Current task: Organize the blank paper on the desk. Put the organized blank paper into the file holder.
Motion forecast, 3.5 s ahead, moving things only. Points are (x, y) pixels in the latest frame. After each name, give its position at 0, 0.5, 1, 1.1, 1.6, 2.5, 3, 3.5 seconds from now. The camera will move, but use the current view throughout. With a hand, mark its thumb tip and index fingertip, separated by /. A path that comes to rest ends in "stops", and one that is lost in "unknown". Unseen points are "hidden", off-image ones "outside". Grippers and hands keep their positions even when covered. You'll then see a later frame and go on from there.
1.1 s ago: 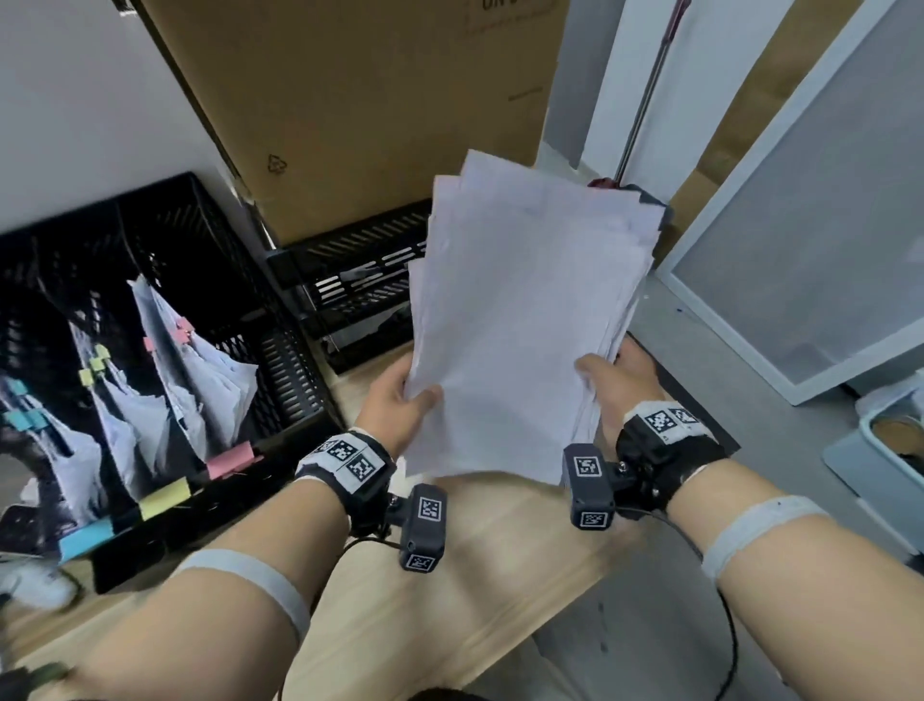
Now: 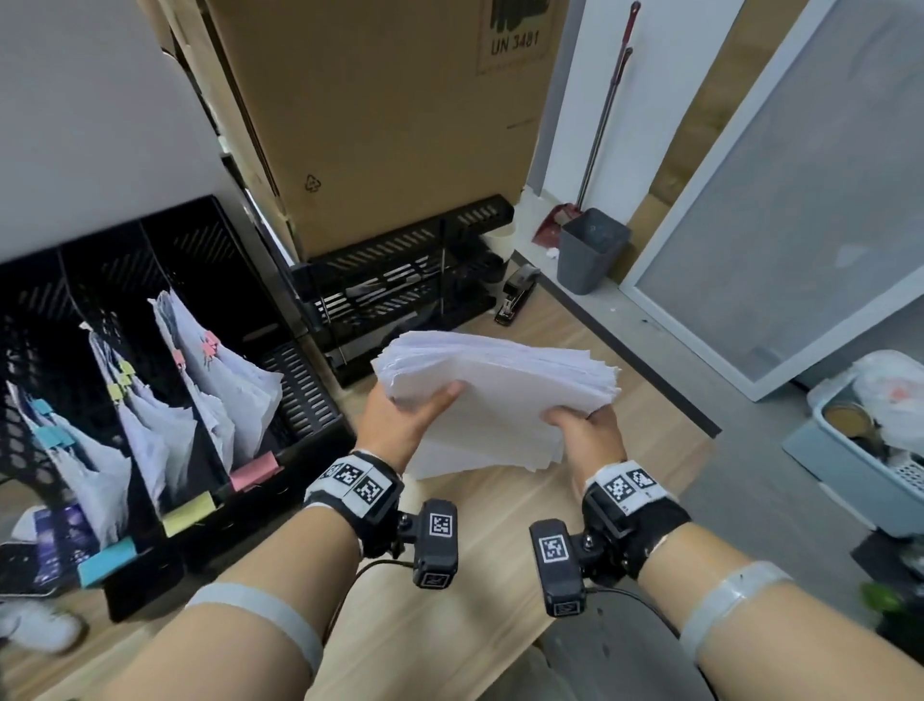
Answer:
stack of blank white paper: (494, 397) (502, 393) (505, 394) (506, 395) (518, 398) (398, 337) (279, 332) (213, 300)
left hand: (462, 384)/(441, 358) (471, 370)/(449, 342) (473, 420)/(454, 392) (476, 426)/(456, 399) (480, 408)/(449, 421) (322, 385)/(310, 368) (254, 408)/(197, 372) (187, 407)/(179, 379)
right hand: (543, 410)/(556, 387) (548, 405)/(560, 385) (561, 436)/(559, 414) (554, 445)/(554, 427) (560, 437)/(562, 420) (442, 383)/(438, 385) (343, 356)/(330, 370) (266, 345)/(247, 333)

